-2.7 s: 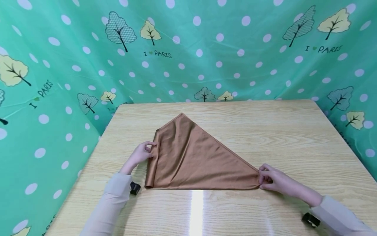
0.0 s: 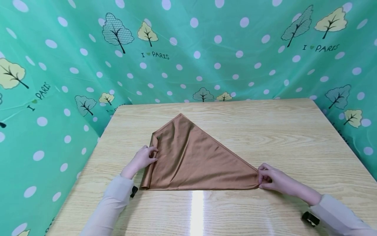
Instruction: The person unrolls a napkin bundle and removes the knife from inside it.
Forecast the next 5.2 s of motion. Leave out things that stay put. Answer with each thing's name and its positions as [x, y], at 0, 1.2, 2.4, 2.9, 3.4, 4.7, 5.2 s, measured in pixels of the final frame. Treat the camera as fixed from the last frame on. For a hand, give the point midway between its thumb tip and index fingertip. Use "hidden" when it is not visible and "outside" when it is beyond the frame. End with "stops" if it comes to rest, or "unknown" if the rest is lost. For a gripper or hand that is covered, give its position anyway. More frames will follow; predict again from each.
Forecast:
left hand: [154, 156] [141, 154] [144, 154] [146, 160] [145, 160] [130, 160] [130, 160]

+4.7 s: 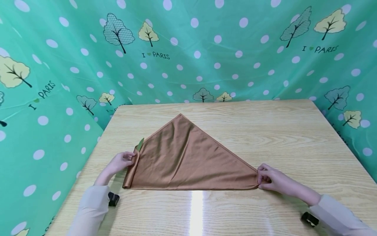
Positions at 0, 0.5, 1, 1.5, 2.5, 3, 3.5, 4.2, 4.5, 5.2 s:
black-handled knife: [140, 144] [140, 144] [140, 144] [140, 145] [139, 144] [132, 149] stops
left hand: [130, 160] [129, 160] [132, 163] [134, 167] [128, 167] [122, 167] [119, 166] [123, 172] [124, 173] [120, 172]

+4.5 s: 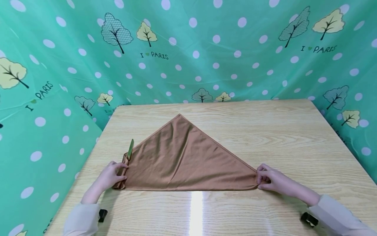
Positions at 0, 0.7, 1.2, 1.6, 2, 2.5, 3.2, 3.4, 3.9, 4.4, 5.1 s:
black-handled knife: [130, 150] [129, 151] [123, 153] [123, 153] [122, 153] [123, 153] [122, 154] [122, 154] [122, 154] [118, 162] [118, 162]
left hand: [123, 174] [119, 173] [112, 171] [107, 172] [108, 172] [111, 180] [107, 183] [106, 184] [106, 180] [93, 178] [80, 179]

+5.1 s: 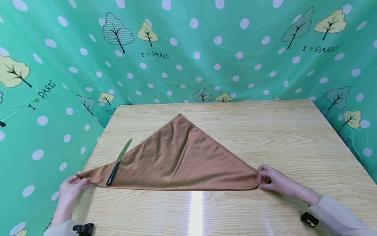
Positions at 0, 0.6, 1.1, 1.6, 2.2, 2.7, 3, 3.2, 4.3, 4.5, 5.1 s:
black-handled knife: [119, 161] [119, 161] [119, 161] [120, 161] [116, 161] [119, 158] [122, 154] [129, 150] [161, 134] [168, 132] [191, 129]
left hand: [81, 178] [86, 169] [106, 173] [109, 173] [107, 173] [111, 170] [116, 166] [123, 162] [158, 144] [165, 143] [190, 138]

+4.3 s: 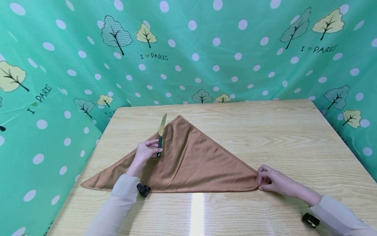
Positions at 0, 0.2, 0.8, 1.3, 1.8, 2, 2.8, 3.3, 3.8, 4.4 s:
black-handled knife: [161, 136] [168, 134] [190, 130] [207, 127] [219, 126] [224, 127] [229, 130] [231, 131] stops
left hand: [158, 146] [164, 144] [189, 139] [206, 135] [219, 134] [224, 135] [230, 138] [232, 138] stops

